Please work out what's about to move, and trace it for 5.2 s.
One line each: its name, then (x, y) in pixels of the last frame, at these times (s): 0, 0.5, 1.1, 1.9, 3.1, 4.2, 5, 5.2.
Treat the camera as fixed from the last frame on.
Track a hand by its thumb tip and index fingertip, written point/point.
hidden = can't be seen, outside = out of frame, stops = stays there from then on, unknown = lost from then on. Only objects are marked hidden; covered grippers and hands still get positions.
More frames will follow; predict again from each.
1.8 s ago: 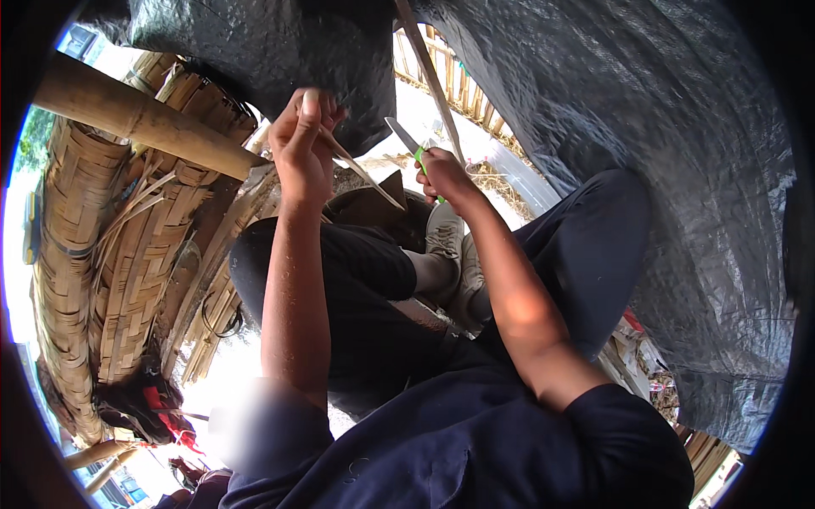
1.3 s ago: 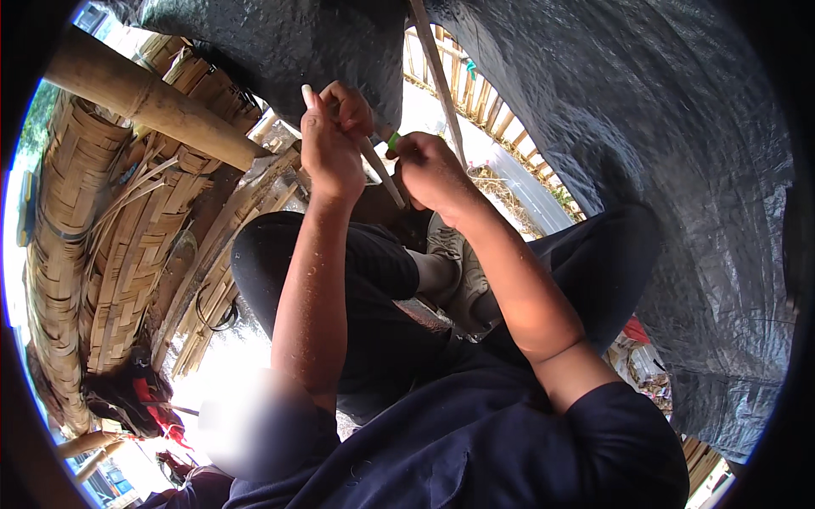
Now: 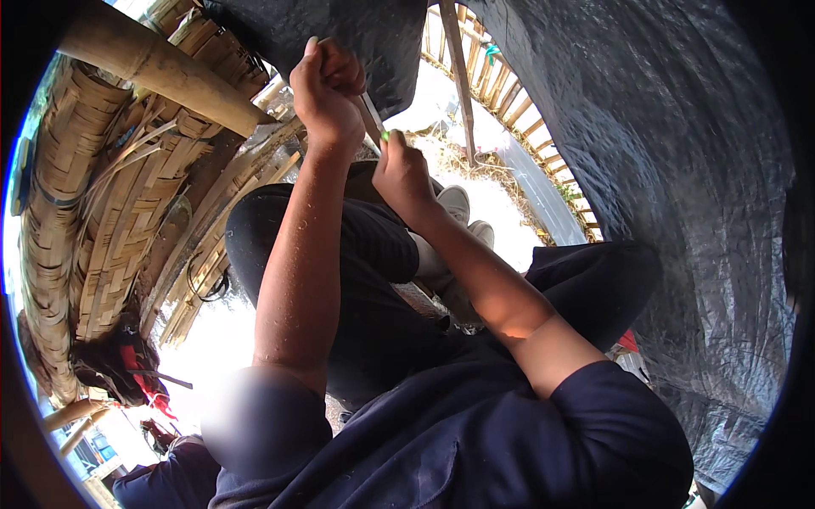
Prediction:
thin bamboo strip: (367, 118) (370, 112) (362, 62) (458, 69) (409, 70) (384, 89) (394, 109) (395, 108)
green-handled knife: (383, 134) (404, 149) (524, 69) (576, 104) (503, 139) (487, 163) (469, 160) (449, 159)
left hand: (321, 41)/(339, 73) (304, 47)/(321, 79) outside outside (380, 53)/(369, 34) (379, 67)/(392, 55) (395, 79)/(390, 77) (393, 65)/(391, 64)
right hand: (398, 150)/(401, 154) (413, 159)/(419, 160) (523, 77)/(509, 99) (570, 112)/(557, 129) (510, 113)/(498, 106) (477, 157)/(488, 188) (462, 156)/(466, 179) (446, 161)/(451, 178)

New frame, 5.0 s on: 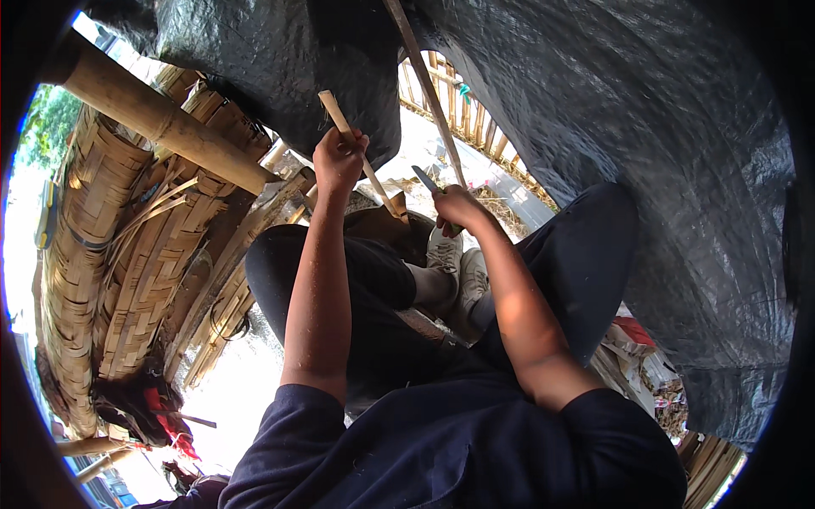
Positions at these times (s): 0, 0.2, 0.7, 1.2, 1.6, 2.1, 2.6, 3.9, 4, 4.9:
thin bamboo strip: (364, 163) (364, 163) (356, 162) (342, 167) (339, 166) (326, 161) (331, 163) (338, 165) stops
green-handled knife: (438, 195) (421, 198) (407, 177) (395, 153) (361, 177) (351, 188) (355, 195) (379, 211) (383, 211) (389, 217)
left hand: (361, 138)/(356, 137) (356, 127)/(354, 127) (341, 106)/(353, 116) (289, 111)/(317, 140) (285, 114)/(315, 140) (253, 113)/(284, 138) (251, 114)/(281, 141) (278, 114)/(304, 132) (287, 107)/(314, 127) (296, 105)/(318, 128)
right hand: (430, 192)/(439, 212) (418, 200)/(426, 214) (406, 176)/(404, 186) (397, 156)/(393, 171) (361, 183)/(366, 192) (352, 197)/(358, 197) (358, 206)/(361, 202) (385, 224)/(385, 219) (389, 224)/(389, 218) (393, 228)/(397, 223)

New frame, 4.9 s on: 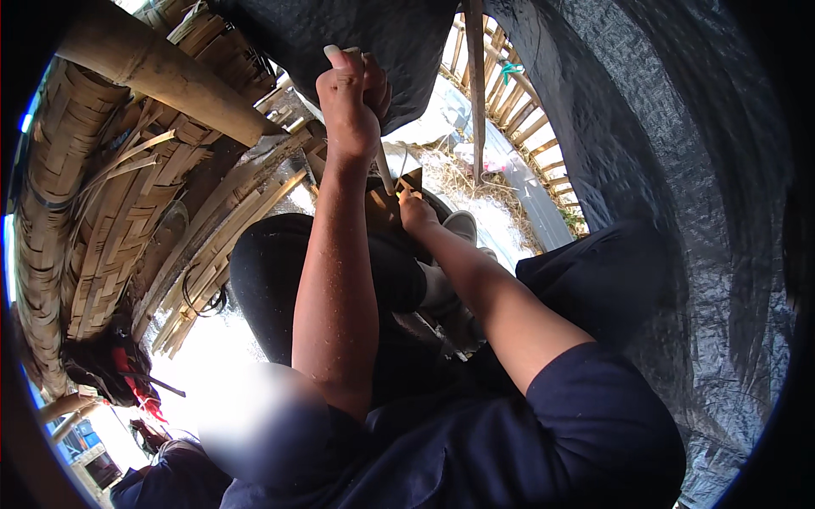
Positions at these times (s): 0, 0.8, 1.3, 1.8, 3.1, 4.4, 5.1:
thin bamboo strip: (381, 157) (360, 137) (362, 143) (353, 143) (379, 166) (378, 131) (370, 119)
green-handled knife: (400, 191) (432, 182) (421, 191) (429, 199) (393, 129) (388, 145) (395, 137)
left hand: (335, 52)/(359, 91) (283, 58)/(326, 88) (278, 71)/(327, 94) (253, 66)/(306, 88) (352, 54)/(392, 85) (348, 63)/(349, 100) (356, 27)/(353, 73)
right hand: (403, 205)/(408, 199) (429, 192)/(435, 190) (420, 200)/(425, 197) (430, 212)/(432, 207) (392, 141)/(390, 148) (387, 159)/(390, 161) (398, 148)/(403, 155)

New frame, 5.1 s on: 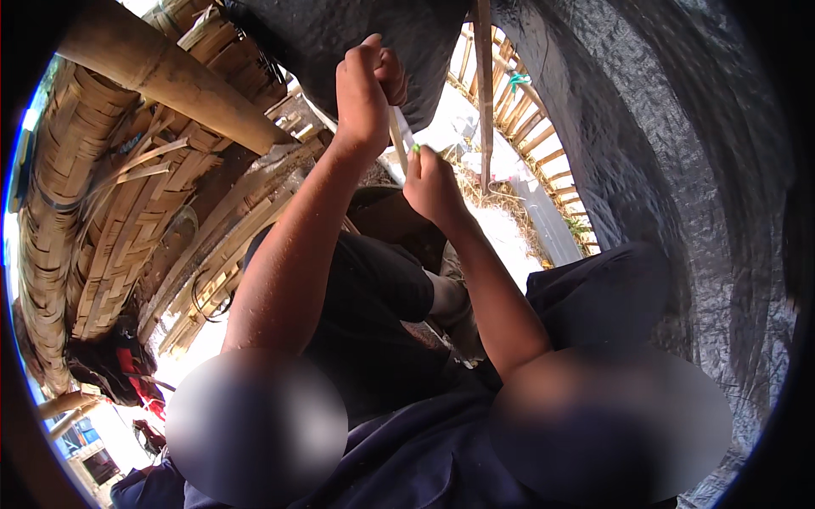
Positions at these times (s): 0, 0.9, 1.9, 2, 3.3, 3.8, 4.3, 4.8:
thin bamboo strip: (395, 131) (423, 136) (414, 141) (413, 143) (417, 176) (431, 159) (432, 165) (420, 176)
green-handled knife: (414, 148) (438, 174) (429, 188) (430, 183) (437, 202) (451, 201) (449, 192) (443, 194)
left hand: (384, 40)/(380, 84) (421, 35)/(414, 79) (416, 41)/(407, 85) (417, 43)/(408, 87) (444, 55)/(434, 92) (432, 57)/(422, 100) (436, 62)/(436, 101) (438, 70)/(435, 113)
right hand: (417, 159)/(421, 165) (429, 174)/(433, 177) (431, 189)/(433, 194) (430, 188)/(433, 193) (434, 204)/(438, 211) (449, 210)/(450, 211) (449, 208)/(452, 203) (441, 208)/(443, 203)

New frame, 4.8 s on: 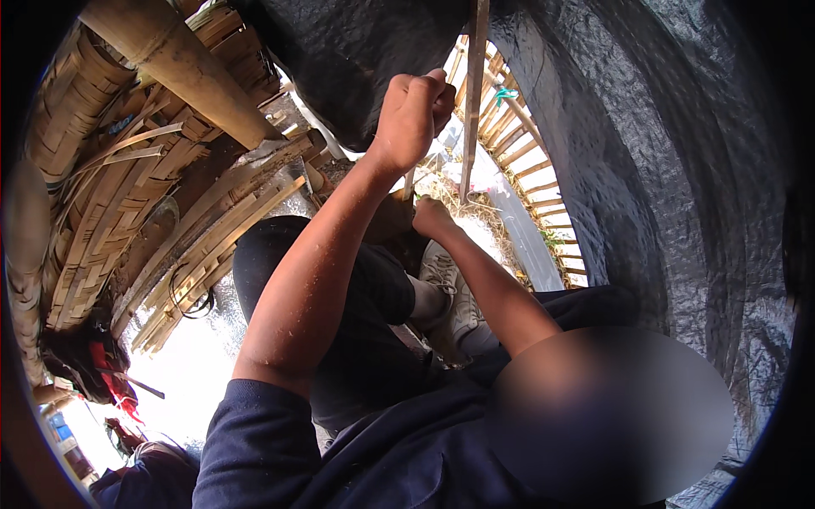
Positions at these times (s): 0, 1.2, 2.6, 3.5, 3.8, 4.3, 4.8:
green-handled knife: (422, 199) hidden hidden hidden (417, 203) (421, 182) (425, 158)
left hand: (435, 74)/(428, 115) (465, 80)/(454, 124) (455, 73)/(450, 117) (417, 61)/(425, 108) (431, 74)/(435, 118) (473, 117)/(444, 173) (404, 99)/(394, 157)
right hand: (420, 212)/(421, 208) (419, 211)/(420, 204) (412, 206)/(413, 196) (407, 205)/(411, 197) (409, 210)/(415, 207) (422, 192)/(425, 187) (427, 158)/(424, 170)

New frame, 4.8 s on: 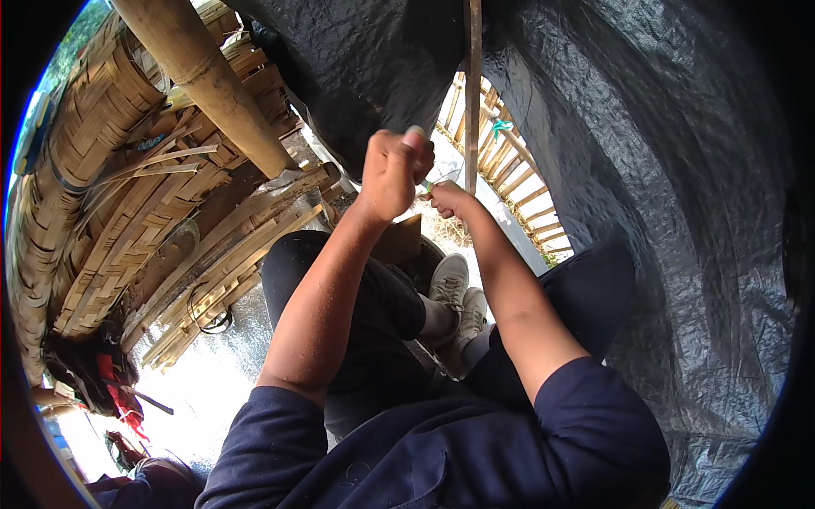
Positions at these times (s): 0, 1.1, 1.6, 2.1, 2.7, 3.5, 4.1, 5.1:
green-handled knife: (428, 187) (429, 219) (430, 225) (425, 224) (424, 230) (420, 220) (417, 214) hidden
left hand: (412, 127)/(404, 176) (408, 99)/(402, 139) (403, 95)/(397, 133) (408, 97)/(402, 135) (423, 102)/(418, 140) (425, 94)/(422, 137) (417, 92)/(415, 131) (402, 85)/(408, 129)
right hand: (429, 187)/(427, 199) (426, 232)/(431, 231) (429, 229)/(432, 236) (424, 227)/(429, 235) (422, 240)/(425, 238) (424, 226)/(427, 222) (418, 228)/(423, 223) (417, 226)/(414, 219)

